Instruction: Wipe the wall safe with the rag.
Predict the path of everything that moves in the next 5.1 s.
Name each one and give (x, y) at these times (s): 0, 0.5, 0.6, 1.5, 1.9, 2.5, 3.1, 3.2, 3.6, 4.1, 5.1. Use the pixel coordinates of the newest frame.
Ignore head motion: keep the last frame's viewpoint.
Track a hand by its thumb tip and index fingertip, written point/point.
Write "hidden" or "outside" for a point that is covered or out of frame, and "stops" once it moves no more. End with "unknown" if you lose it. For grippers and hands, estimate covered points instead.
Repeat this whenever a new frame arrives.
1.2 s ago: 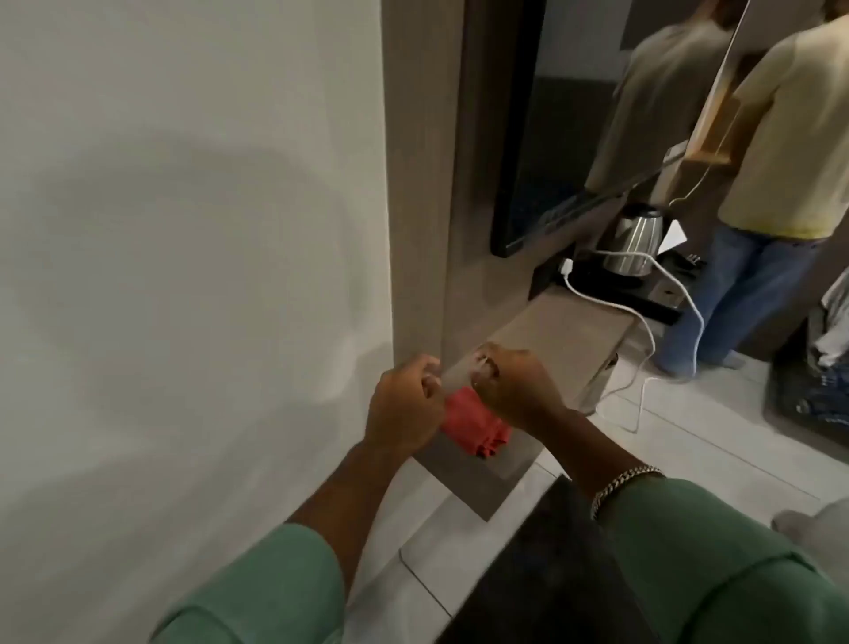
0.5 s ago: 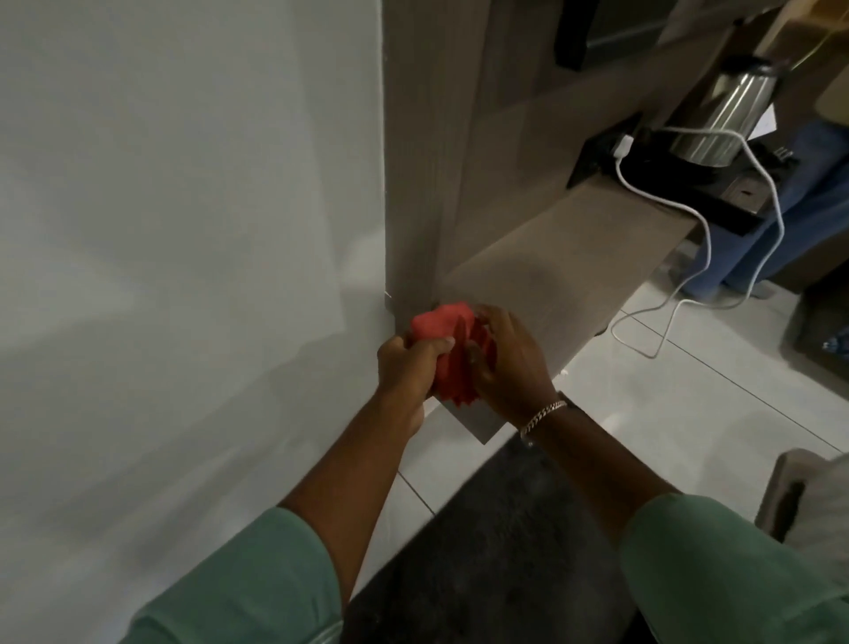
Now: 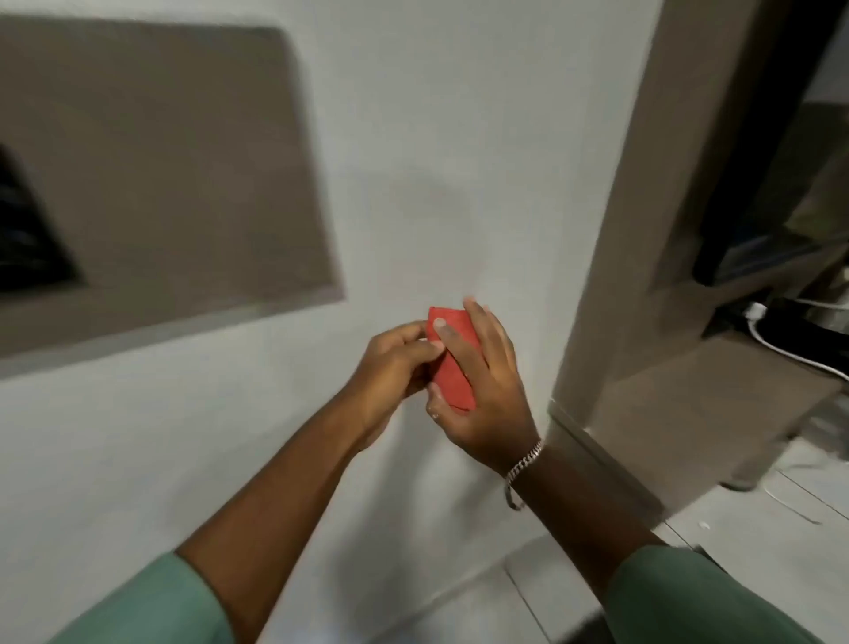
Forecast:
red rag: (454, 356) outside outside outside outside outside outside outside outside outside outside
left hand: (438, 346)/(460, 334) outside outside outside outside outside outside outside outside outside outside
right hand: (435, 383)/(443, 318) outside outside outside outside outside outside outside outside outside outside

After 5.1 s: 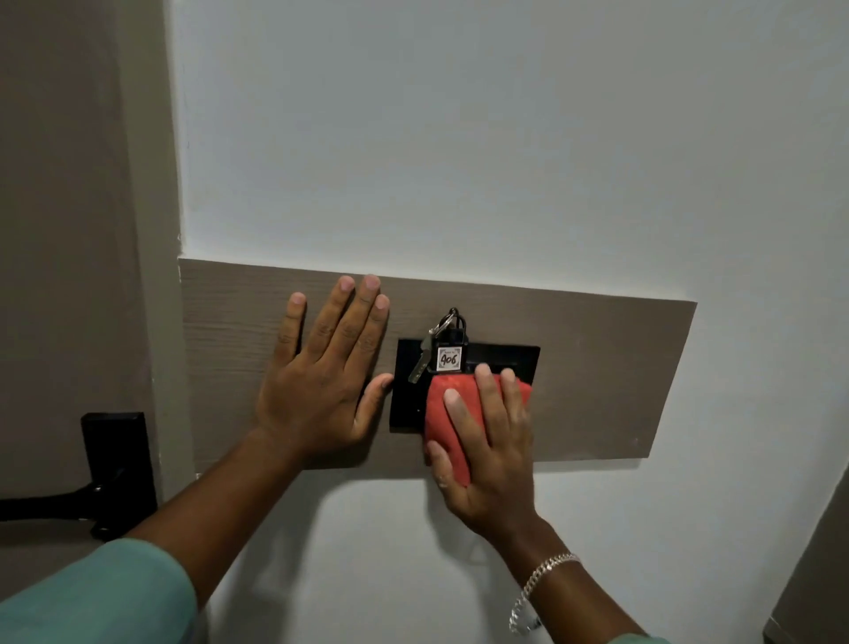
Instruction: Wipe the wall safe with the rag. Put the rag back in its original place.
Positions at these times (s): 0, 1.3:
red rag: (467, 422) outside
left hand: (384, 367)/(375, 292) (758, 637)/(744, 622)
right hand: (443, 435)/(463, 381) outside/(756, 622)

